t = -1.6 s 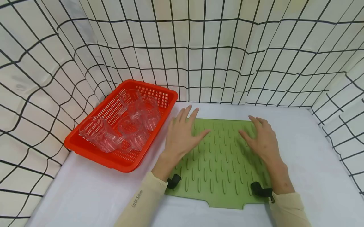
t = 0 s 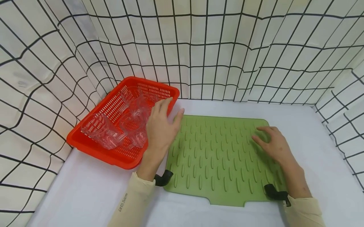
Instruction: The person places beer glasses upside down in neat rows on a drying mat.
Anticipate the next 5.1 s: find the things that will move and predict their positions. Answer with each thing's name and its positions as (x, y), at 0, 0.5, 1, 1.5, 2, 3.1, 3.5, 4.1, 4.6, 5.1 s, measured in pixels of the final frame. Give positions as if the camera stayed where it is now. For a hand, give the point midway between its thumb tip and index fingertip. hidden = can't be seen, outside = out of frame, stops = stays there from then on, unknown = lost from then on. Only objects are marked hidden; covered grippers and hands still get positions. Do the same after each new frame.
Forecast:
clear beer glass with handle: (135, 130) (135, 130) (135, 130) (135, 130) (135, 130) (135, 130) (135, 130) (136, 129) (135, 125) (133, 121)
left hand: (171, 104) (164, 101) (153, 99) (148, 100) (146, 105) (136, 112) (137, 119) (137, 121) (133, 116) (124, 110)
right hand: (247, 132) (249, 135) (250, 139) stops

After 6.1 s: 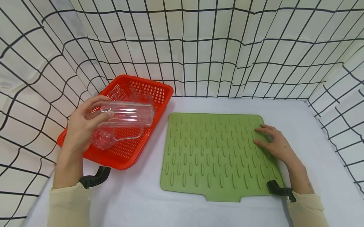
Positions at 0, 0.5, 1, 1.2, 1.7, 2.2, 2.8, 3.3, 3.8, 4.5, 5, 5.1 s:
clear beer glass with handle: (127, 115) (136, 112) (146, 111) (150, 110) (157, 111) (167, 112) (173, 113) (178, 114) (184, 116) (190, 118) (193, 118) (193, 118)
left hand: (106, 105) (114, 102) (126, 103) (129, 102) (136, 103) (145, 103) (152, 105) (157, 106) (163, 108) (169, 110) stops
right hand: (247, 136) (247, 136) (246, 134) (246, 131) (245, 123) (237, 117) (228, 116) (219, 116) (214, 115) (207, 115) (203, 117) (203, 117)

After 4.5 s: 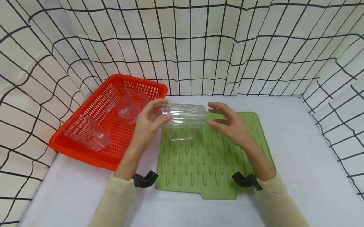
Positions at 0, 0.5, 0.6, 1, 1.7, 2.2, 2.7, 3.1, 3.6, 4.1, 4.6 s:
clear beer glass with handle: (184, 117) (187, 117) (187, 117) (189, 118) (189, 119) (192, 117) (202, 113) (206, 112) (212, 112) (219, 112) (225, 111)
left hand: (162, 109) (165, 110) (165, 110) (166, 109) (167, 108) (168, 109) (165, 108) (162, 107) (160, 108) (156, 106) (152, 105)
right hand: (202, 114) (197, 116) (197, 116) (196, 118) (199, 120) (202, 117) (209, 113) (214, 110) (218, 109) (223, 107) (229, 105)

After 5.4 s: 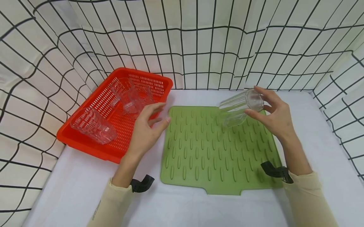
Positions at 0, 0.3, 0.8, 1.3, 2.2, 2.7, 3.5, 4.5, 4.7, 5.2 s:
clear beer glass with handle: (241, 106) (244, 106) (248, 105) (249, 105) (253, 106) (255, 107) (257, 108) stops
left hand: (161, 112) (165, 117) (172, 127) (174, 136) (173, 145) (174, 149) stops
right hand: (242, 100) (244, 100) (247, 99) (249, 99) (252, 100) (253, 100) (255, 101) (256, 102) (256, 102) (253, 101)

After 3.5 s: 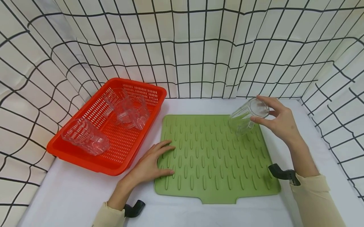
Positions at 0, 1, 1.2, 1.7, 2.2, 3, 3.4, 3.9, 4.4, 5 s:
right hand: (246, 108) (247, 109) (247, 109) (244, 109) (243, 109) (243, 108) (245, 108) (246, 107) (252, 106) (255, 114)

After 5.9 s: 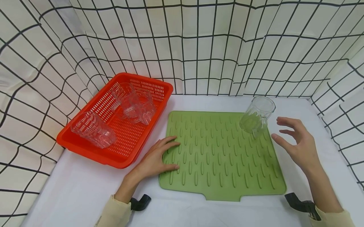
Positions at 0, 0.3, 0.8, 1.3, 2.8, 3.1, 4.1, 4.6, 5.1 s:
left hand: (173, 154) (173, 154) (173, 152) (175, 146) (153, 102) (149, 99) (138, 92) (138, 94) (140, 96)
right hand: (267, 128) (264, 136) (256, 148) (253, 152) stops

